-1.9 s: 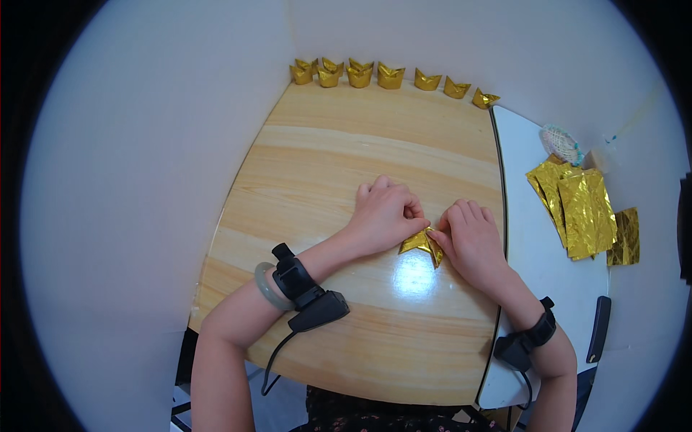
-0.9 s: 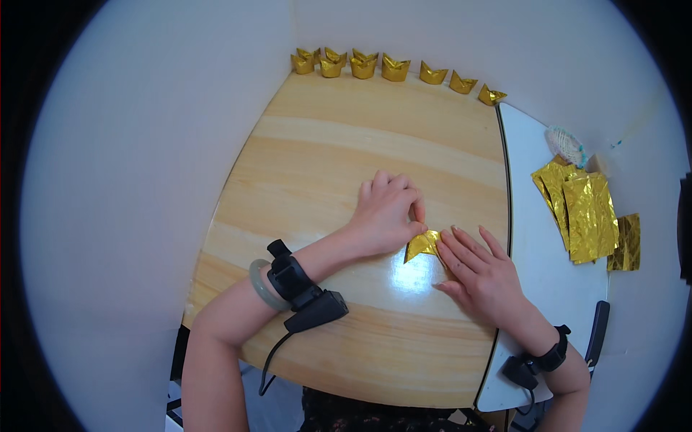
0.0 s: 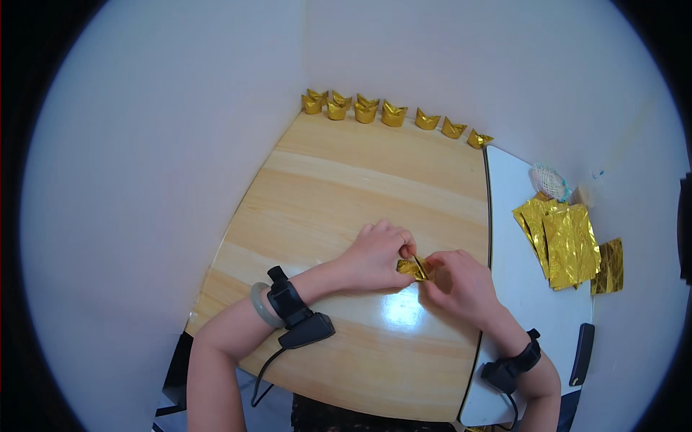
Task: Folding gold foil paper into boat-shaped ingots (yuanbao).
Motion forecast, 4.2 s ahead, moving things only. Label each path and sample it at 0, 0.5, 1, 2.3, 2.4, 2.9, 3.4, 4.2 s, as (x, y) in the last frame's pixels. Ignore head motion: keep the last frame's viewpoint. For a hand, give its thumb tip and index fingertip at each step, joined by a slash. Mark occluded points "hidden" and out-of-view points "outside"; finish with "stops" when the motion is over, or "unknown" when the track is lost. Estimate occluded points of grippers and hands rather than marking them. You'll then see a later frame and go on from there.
gold foil paper ingot: (413, 268) (415, 267) (412, 268) (427, 258) (433, 256) (434, 254) (429, 257) (427, 261)
left hand: (406, 277)/(409, 257) (405, 274)/(407, 259) (405, 272)/(405, 260) (423, 265)/(423, 260) (421, 260)/(424, 256) (417, 256)/(422, 248) (421, 262)/(422, 251) (413, 249)/(416, 239)
right hand: (427, 284)/(432, 264) (430, 277)/(433, 262) (434, 278)/(431, 268) (434, 263)/(431, 271) (437, 262)/(433, 270) (440, 262)/(439, 262) (431, 267)/(440, 255) (441, 252)/(423, 244)

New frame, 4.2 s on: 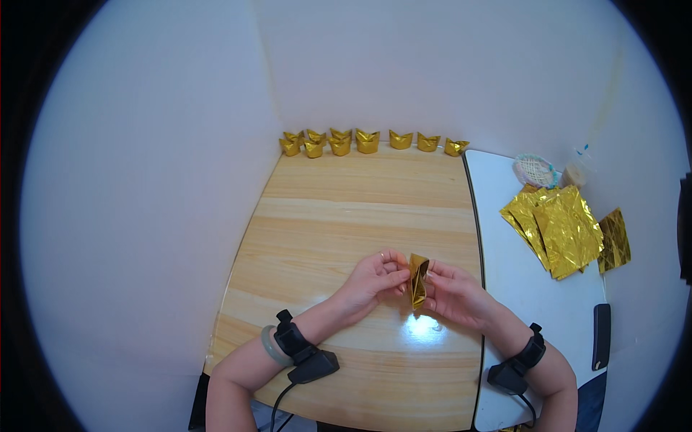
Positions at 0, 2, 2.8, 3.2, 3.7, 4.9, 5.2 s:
gold foil paper ingot: (418, 281) (410, 271) (421, 276) (422, 283) (433, 291) (424, 294) (424, 294)
left hand: (403, 272)/(406, 262) (418, 297)/(425, 248) (408, 264)/(423, 266) (410, 271)/(424, 274) (415, 279)/(423, 272) (410, 271)/(417, 282) (408, 268)/(420, 279)
right hand: (430, 270)/(412, 265) (428, 281)/(421, 278) (427, 280)/(427, 284) (432, 284)/(430, 286) (438, 270)/(424, 279) (433, 277)/(428, 270) (437, 274)/(430, 264)

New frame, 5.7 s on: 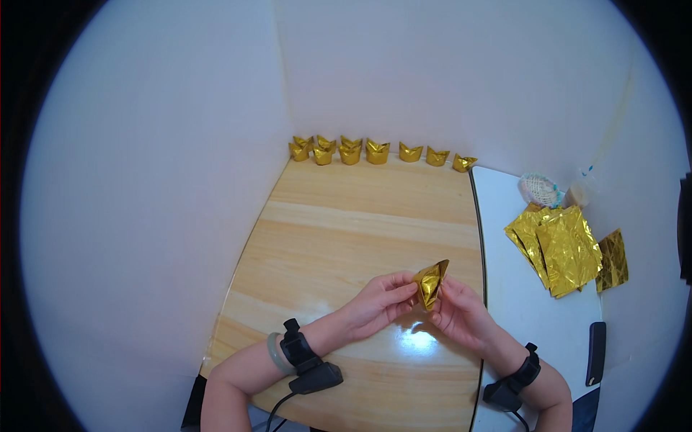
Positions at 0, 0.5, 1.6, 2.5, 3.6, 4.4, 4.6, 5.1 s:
gold foil paper ingot: (430, 284) (419, 295) (425, 311) (421, 316) (423, 303) stops
left hand: (410, 286)/(420, 282) (405, 279)/(417, 269) (410, 294)/(416, 273) (432, 329)/(429, 287) (414, 296)/(418, 282) (413, 312)/(419, 291) (411, 308)/(416, 302) (412, 309)/(416, 300)
right hand: (446, 281)/(428, 273) (442, 291)/(430, 268) (450, 297)/(449, 282) (439, 301)/(415, 287) (441, 296)/(414, 277) (444, 309)/(440, 298) stops

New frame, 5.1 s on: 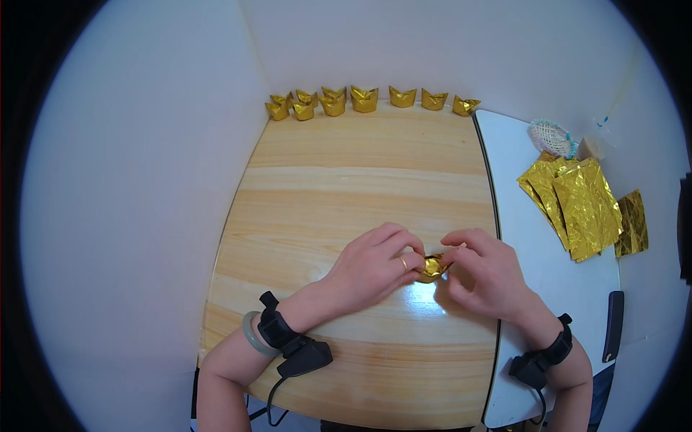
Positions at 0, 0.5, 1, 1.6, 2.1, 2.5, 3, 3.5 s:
gold foil paper ingot: (432, 267) (432, 268) (433, 263) (405, 99) (409, 113) stops
left hand: (416, 278)/(420, 267) (416, 281)/(417, 267) (417, 270)/(421, 247) (417, 269)/(418, 232) (419, 270)/(421, 234) unknown
right hand: (454, 273)/(453, 263) (458, 275)/(456, 264) (456, 270)/(457, 264) (423, 92)/(422, 92) (422, 107)/(423, 108) (418, 108)/(421, 107) (427, 93)/(427, 94) (420, 93)/(423, 95)

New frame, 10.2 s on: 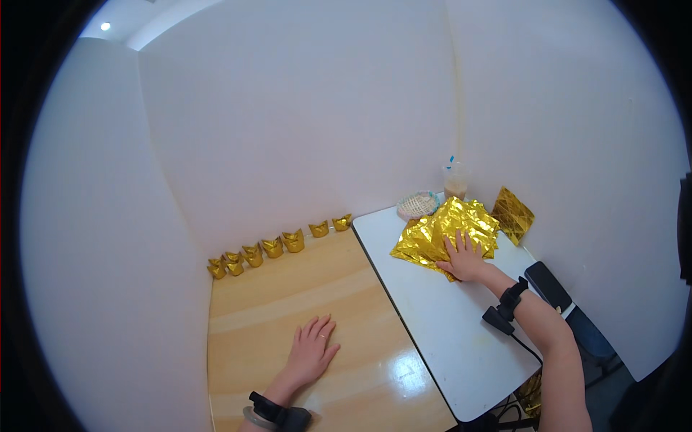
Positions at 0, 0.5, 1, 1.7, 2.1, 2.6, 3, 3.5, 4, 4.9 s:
gold foil sheet with tan backing: (460, 240) (353, 322) (346, 336) (327, 322) (327, 320) (329, 321) (328, 321) (330, 326) (327, 322) (344, 342)
left hand: (339, 348)/(332, 325) (320, 334)/(310, 313) (345, 349)/(325, 319) (311, 333)/(314, 321) (317, 339)/(296, 309) (343, 352)/(328, 324) (342, 352)/(335, 325) (329, 348)/(330, 339) (336, 345)/(328, 340) (339, 349)/(339, 331)
right hand: (435, 265)/(446, 238) (367, 296)/(369, 316) (353, 348)/(337, 319) (365, 335)/(346, 310) (359, 319)/(347, 284) (358, 351)/(348, 308) (362, 346)/(349, 306) (363, 339)/(347, 322) (372, 387)/(344, 337) (378, 335)/(352, 331)

